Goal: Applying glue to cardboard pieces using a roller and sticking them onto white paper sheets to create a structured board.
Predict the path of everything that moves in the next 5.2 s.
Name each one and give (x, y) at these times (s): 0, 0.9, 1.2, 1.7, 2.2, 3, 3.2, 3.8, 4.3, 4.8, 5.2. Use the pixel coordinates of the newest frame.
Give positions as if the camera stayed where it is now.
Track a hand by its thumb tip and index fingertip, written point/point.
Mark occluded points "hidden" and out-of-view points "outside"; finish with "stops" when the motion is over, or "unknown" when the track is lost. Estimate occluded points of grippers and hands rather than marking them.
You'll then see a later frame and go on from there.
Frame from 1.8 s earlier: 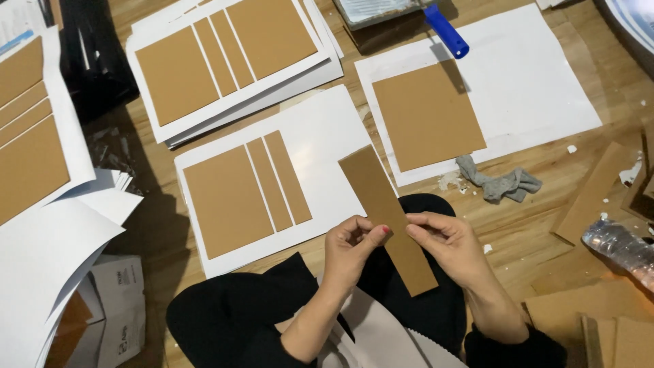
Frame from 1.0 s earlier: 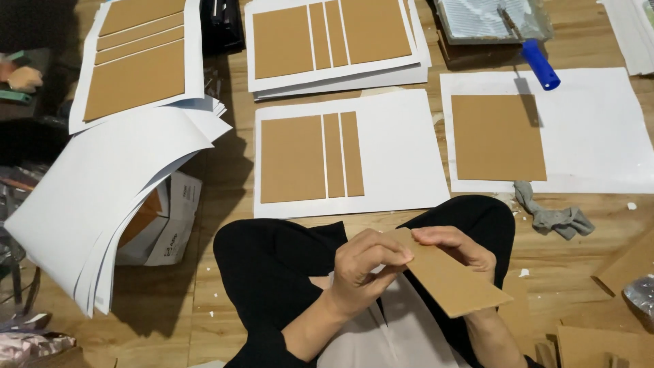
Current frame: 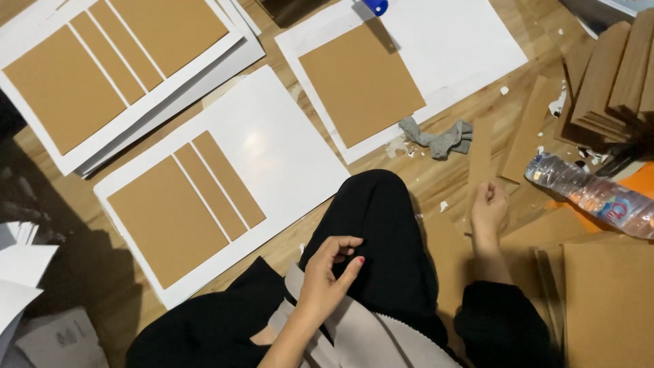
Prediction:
narrow brown cardboard strip: (480, 172) (456, 169) stops
narrow brown cardboard strip: (529, 128) (517, 128) (520, 126) (402, 183) (347, 209) (340, 210) (388, 176) (431, 112) (406, 59) (305, 217) (276, 268)
thin stack of cardboard strips: (528, 130) (516, 130) (519, 129) (399, 184) (345, 208) (329, 214) (323, 213) (323, 205) (318, 206) (298, 228) (270, 266)
left hand: (360, 261)/(359, 245) (354, 242)/(358, 237) (357, 241)/(361, 232) (391, 218)/(368, 182) (366, 224)/(353, 198) (350, 226)/(340, 202) (341, 222)/(333, 200) (334, 213)/(333, 196) (326, 214)/(327, 196) (318, 237)/(309, 201) (292, 269)/(290, 223)
right hand: (484, 184)/(487, 183) (495, 141)/(523, 147) (509, 138)/(518, 147) (404, 222)/(404, 192) (369, 239)/(363, 209) (356, 237)/(352, 211) (391, 203)/(398, 183) (428, 107)/(438, 102) (424, 92)/(432, 84) (372, 242)/(360, 219) (347, 268)/(337, 253)

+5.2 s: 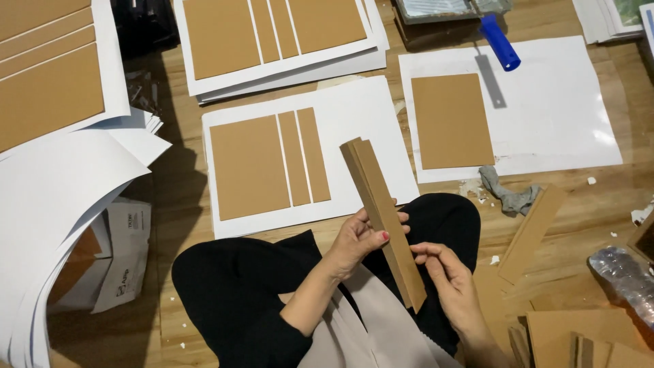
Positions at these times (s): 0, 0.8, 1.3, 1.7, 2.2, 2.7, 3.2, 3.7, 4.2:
narrow brown cardboard strip: (531, 234) (531, 234) (531, 234) (531, 234) hidden hidden hidden (528, 234) (582, 184)
narrow brown cardboard strip: (391, 225) (618, 214) (563, 222) (570, 156) (511, 104) (493, 102) (495, 95) (505, 88) (505, 88)
thin stack of cardboard strips: (378, 225) (600, 221) (604, 202) stops
left hand: (390, 236)/(394, 202) (452, 253)/(454, 228) (435, 239)/(442, 223) (425, 221)/(433, 209) (420, 192)/(425, 187) (423, 188)/(426, 179) (426, 176)/(430, 161) (423, 188)/(419, 176) (433, 199)/(424, 197)
right hand: (425, 261)/(418, 246) (607, 242)/(622, 235) (552, 246)/(559, 248) (558, 184)/(568, 191) (513, 124)/(516, 116) (490, 123)/(497, 119) (494, 119)/(496, 118) (531, 202)/(549, 218) (595, 185)/(595, 187)

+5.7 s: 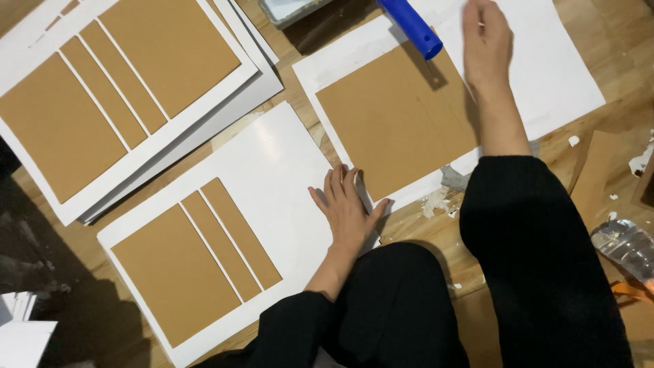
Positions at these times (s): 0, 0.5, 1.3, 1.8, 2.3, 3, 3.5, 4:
glue roller with blue handle: (391, 3) outside outside outside (489, 56) (425, 168) (481, 241) (427, 154)
crumpled grey rag: (455, 180) (455, 180) (517, 166) (516, 234) (515, 290) stops
left hand: (392, 199)/(359, 170) (498, 230)/(491, 191) (506, 208)/(499, 188) (493, 212)/(487, 205) (383, 207)/(390, 193) (384, 216)/(383, 206) (381, 218)/(382, 205) (384, 214)/(383, 205)
right hand: (460, 15)/(461, 10) (439, 26)/outside (477, 51)/(463, 1) (408, 11)/outside (552, 178)/(544, 106) (497, 253)/(473, 211) (574, 360)/(542, 313) (488, 242)/(471, 206)

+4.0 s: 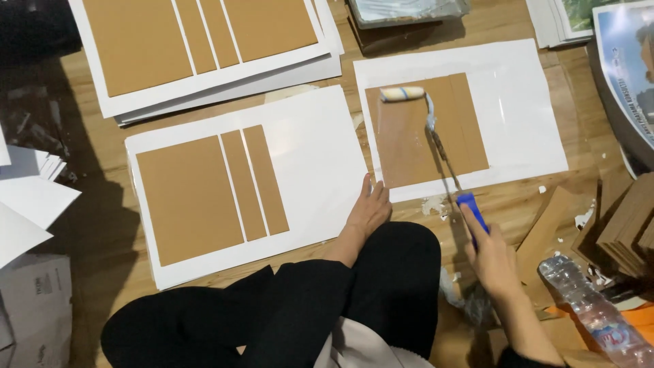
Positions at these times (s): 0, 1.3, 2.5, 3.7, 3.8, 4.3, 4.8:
glue roller with blue handle: (442, 158) (501, 132) (536, 210) (502, 239) (496, 230) (476, 227) (477, 230)
right hand: (472, 247)/(465, 213) (538, 210)/(535, 179) (593, 319)/(579, 277) (594, 360)/(558, 307) (591, 348)/(547, 296) (549, 337)/(520, 291) (575, 348)/(525, 297)

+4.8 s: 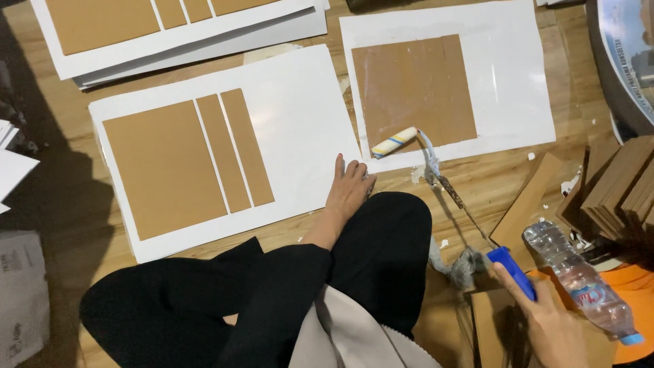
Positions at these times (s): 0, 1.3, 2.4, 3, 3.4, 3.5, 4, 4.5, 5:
glue roller with blue handle: (459, 201) (420, 124) (496, 133) (506, 190) (534, 101) (522, 38) outside stops
left hand: (369, 185)/(372, 179) (364, 185)/(366, 180) (372, 177)/(367, 176) (369, 175)/(365, 174) (377, 169)/(370, 156) (378, 160)/(367, 150) (375, 149)/(369, 148) (375, 151)/(366, 146) (385, 143)/(385, 152)
right hand: (542, 312)/(501, 265) (456, 209)/(444, 175) (530, 218)/(529, 182) (550, 290)/(543, 251) (556, 202)/(588, 173) (538, 135)/(566, 104) (512, 40)/(509, 37) (476, 113)/(479, 116) (382, 103)/(396, 101)

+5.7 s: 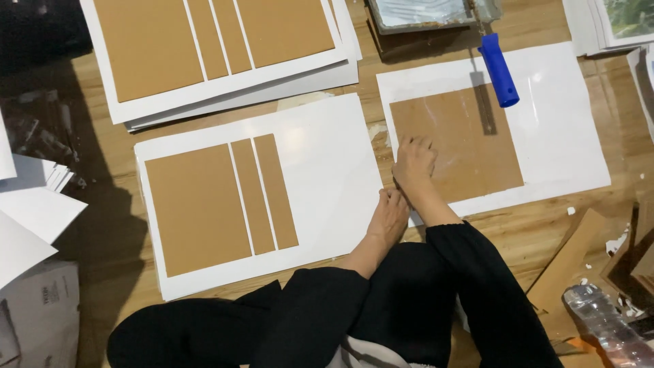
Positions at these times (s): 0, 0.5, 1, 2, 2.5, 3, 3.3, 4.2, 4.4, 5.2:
large brown cardboard panel: (434, 150) (470, 130) (355, 154) (328, 185) stops
left hand: (399, 212)/(397, 204) (395, 213)/(400, 199) (284, 208)/(285, 193) (284, 218)/(273, 185) stops
right hand: (400, 160)/(413, 151) (468, 145)/(470, 143) (399, 157)/(400, 158) (358, 187)/(358, 190) (360, 188)/(363, 187) stops

